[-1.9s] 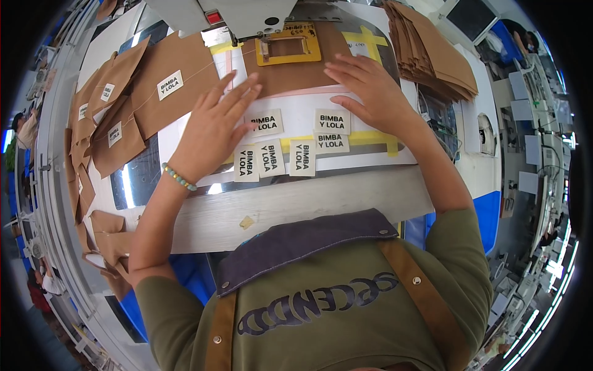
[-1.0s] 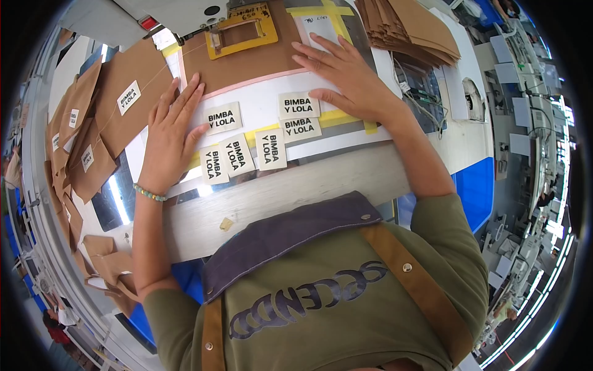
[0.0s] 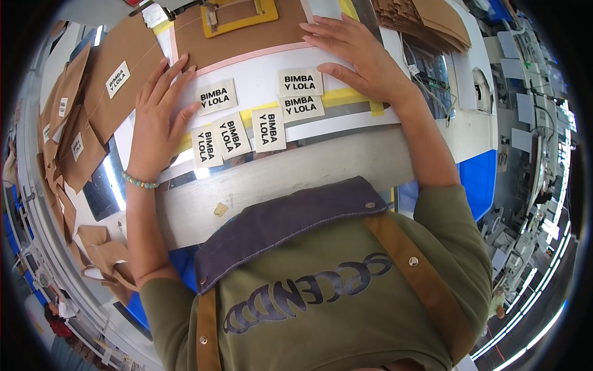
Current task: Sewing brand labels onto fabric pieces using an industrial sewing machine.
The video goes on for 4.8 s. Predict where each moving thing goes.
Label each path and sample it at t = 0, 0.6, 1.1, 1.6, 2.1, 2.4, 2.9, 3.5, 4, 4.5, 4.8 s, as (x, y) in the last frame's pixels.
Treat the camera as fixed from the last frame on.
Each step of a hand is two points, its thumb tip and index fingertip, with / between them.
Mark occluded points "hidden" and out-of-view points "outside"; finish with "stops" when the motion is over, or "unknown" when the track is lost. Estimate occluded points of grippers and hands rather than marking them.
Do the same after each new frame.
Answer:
brown fabric piece: (241, 30) (233, 29) (233, 29) (238, 33) (238, 28) (240, 29) (246, 30) (255, 26) (240, 29) (219, 33) (216, 35)
white BIMBA Y LOLA label: (300, 83) (264, 11) (229, 16) (236, 16) (239, 14) (239, 15) (241, 11) (245, 12) (235, 16) stops
left hand: (193, 103)/(191, 69) (188, 95)/(186, 59) (219, 60)/(219, 25) (210, 51)/(217, 26) (223, 53)/(224, 22) (219, 52)/(225, 22) (238, 47)/(246, 12) (251, 43)/(253, 13) (218, 51)/(219, 22) (189, 61)/(185, 29) (191, 69)/(186, 35)
right hand: (320, 71)/(305, 40) (286, 34)/(285, 31) (254, 24)/(245, 20) (258, 33)/(253, 14) (267, 18)/(258, 6) (266, 21)/(260, 11) (262, 30)/(259, 13) (268, 23)/(261, 10) (254, 30)/(253, 17) (241, 36)/(231, 24) (239, 40)/(231, 26)

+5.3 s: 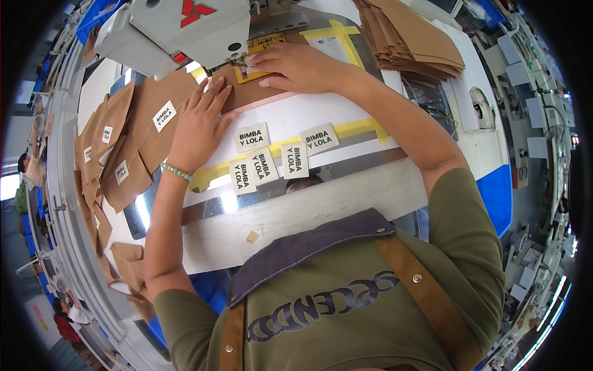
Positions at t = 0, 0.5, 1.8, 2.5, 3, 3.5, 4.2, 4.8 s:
brown fabric piece: (250, 88) (251, 79) (261, 80) (252, 78) (235, 72) (250, 76) (179, 99) (199, 99)
pile of labelled brown fabric pieces: (106, 150) (106, 150) (106, 150) (106, 150) (106, 150) (106, 150) (106, 150) (103, 168)
white BIMBA Y LOLA label: (255, 64) (260, 57) (255, 65) (241, 61) (238, 64) (255, 66) (180, 105) (199, 102)
left hand: (232, 114)/(226, 86) (237, 101)/(232, 74) (258, 90)/(260, 70) (245, 91)/(245, 68) (207, 106)/(202, 76) (219, 96)/(217, 87) (158, 144)/(157, 141) (112, 153)/(111, 143)
right hand: (263, 84)/(256, 71) (273, 82)/(264, 62) (423, 57)/(419, 37) (432, 52)/(427, 43) (433, 50)/(426, 42) (420, 53)/(419, 44) (427, 47)/(422, 40) (428, 47)/(424, 40)

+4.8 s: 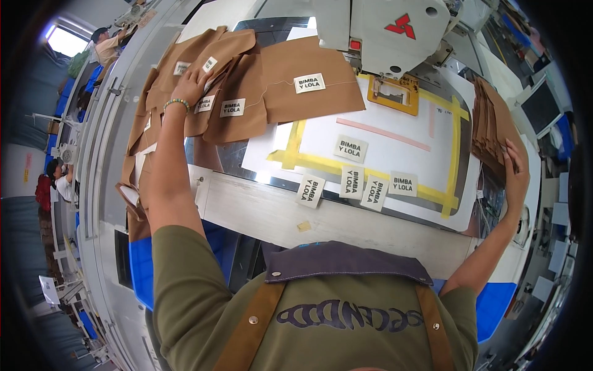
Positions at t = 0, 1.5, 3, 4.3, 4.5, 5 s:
brown fabric piece: (310, 82) (309, 72) (322, 76) (318, 71) (313, 74) (313, 74)
brown fabric piece: hidden (506, 137) (443, 116) (400, 110) (405, 111) (408, 114)
pile of labelled brown fabric pieces: (193, 79) (165, 147) stops
white BIMBA Y LOLA label: (309, 83) (305, 71) (321, 75) (316, 71) stops
left hand: (209, 73)/(213, 64) (308, 95)/(320, 68) (359, 143)/(381, 121) (314, 105)/(320, 78) (338, 133)/(356, 108) (339, 140)/(361, 114)
right hand: (509, 158)/(510, 150) (512, 159)/(510, 151) (395, 134)/(393, 129) (426, 166)/(430, 135) (425, 168)/(428, 136) (429, 167)/(435, 132)

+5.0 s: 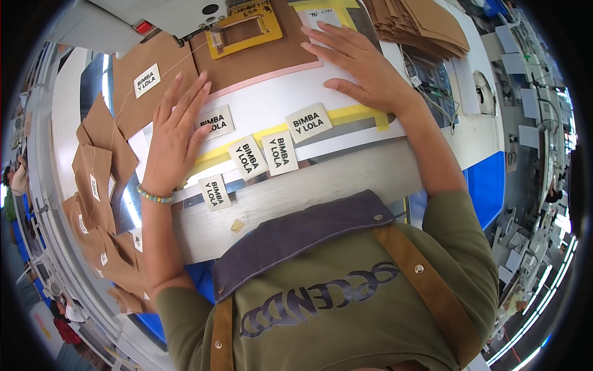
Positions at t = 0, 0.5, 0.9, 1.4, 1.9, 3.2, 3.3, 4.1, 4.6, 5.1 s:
brown fabric piece: (250, 48) (250, 49) (249, 47) (249, 55) (251, 57) (244, 60) (244, 61) (233, 64) (228, 53) (241, 42)
white BIMBA Y LOLA label: (309, 122) (309, 122) (309, 122) (309, 122) (305, 124) (240, 37) (240, 37) (236, 40) (234, 27) (241, 23)
left hand: (208, 125)/(210, 84) (210, 126)/(207, 86) (203, 125)/(198, 88) (200, 120)/(198, 87) (248, 180)/(242, 121) (231, 74)/(230, 46) (229, 73)/(227, 47) (213, 82)/(206, 52) (201, 85)/(195, 56) (210, 79)/(208, 48)
right hand: (324, 83)/(306, 43) (320, 91)/(304, 56) (321, 96)/(307, 59) (325, 84)/(313, 59) (326, 140)/(324, 127) (267, 55)/(261, 34) (259, 58)/(251, 35) (247, 66)/(242, 47) (242, 51)/(236, 34) (280, 32)/(272, 14)

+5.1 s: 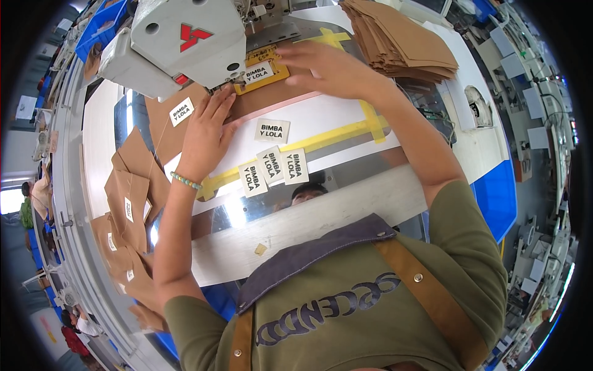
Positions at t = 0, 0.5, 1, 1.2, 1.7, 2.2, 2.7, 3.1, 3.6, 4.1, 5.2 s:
brown fabric piece: (176, 113) (176, 113) (176, 113) (176, 113) (176, 113) (176, 113) (176, 113) (176, 113) (133, 146) (124, 159) (124, 159)
brown fabric piece: (259, 89) (257, 93) (251, 103) (250, 104) (249, 95) (242, 92) (239, 91) (265, 92) (180, 112) (169, 123) (169, 123)
brown fabric piece: hidden hidden hidden hidden hidden hidden hidden hidden hidden (410, 42) (307, 69)
white BIMBA Y LOLA label: (258, 72) (245, 84) (237, 91) (237, 92) (235, 84) (232, 85) (232, 85) (259, 85) (178, 116) (165, 126) (165, 126)
white BIMBA Y LOLA label: (272, 131) (272, 131) (272, 131) (272, 131) (272, 131) (272, 131) (272, 131) (272, 131) (272, 131) (272, 131) (284, 143)
left hand: (236, 121)/(232, 94) (243, 118)/(240, 92) (241, 120)/(240, 97) (240, 121)/(239, 97) (240, 111)/(239, 89) (219, 120)/(208, 93) (211, 117)/(208, 97) (226, 122)/(230, 112) (155, 153)/(158, 144) (175, 166)/(178, 139) (258, 159)/(265, 147)
right hand: (291, 80)/(282, 62) (324, 40)/(320, 33) (321, 44)/(317, 36) (320, 44)/(317, 38) (319, 48)/(315, 42) (310, 60)/(305, 54) (284, 135)/(278, 123) (328, 99)/(329, 90) (330, 118)/(329, 108) (423, 56)/(421, 44) (290, 111)/(276, 109)

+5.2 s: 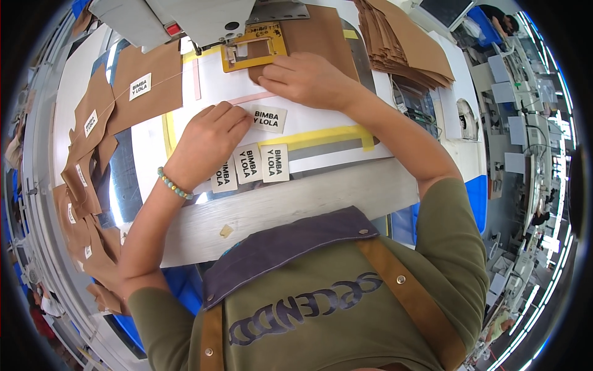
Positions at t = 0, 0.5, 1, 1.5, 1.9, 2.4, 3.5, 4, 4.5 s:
brown fabric piece: (306, 48) (254, 68) (253, 66) (254, 67) (255, 68) (250, 71) (252, 75) (246, 77) (244, 75)
white BIMBA Y LOLA label: (268, 119) (268, 119) (268, 119) (268, 119) (266, 118) (257, 52) (252, 55) (249, 56) (247, 56)
left hand: (235, 133)/(245, 121) (225, 126)/(221, 93) (216, 130)/(211, 97) (211, 132)/(212, 103) (210, 131)/(212, 102) (216, 130)/(217, 98) (240, 94)/(241, 61) (223, 92)/(219, 62) (220, 94)/(219, 65)
right hand: (279, 88)/(264, 83) (277, 92)/(275, 80) (317, 106)/(307, 74) (316, 109)/(310, 80) (290, 135)/(284, 121) (280, 64)/(275, 59) (267, 70)/(266, 58) (261, 73)/(247, 62) (256, 77)/(245, 65)

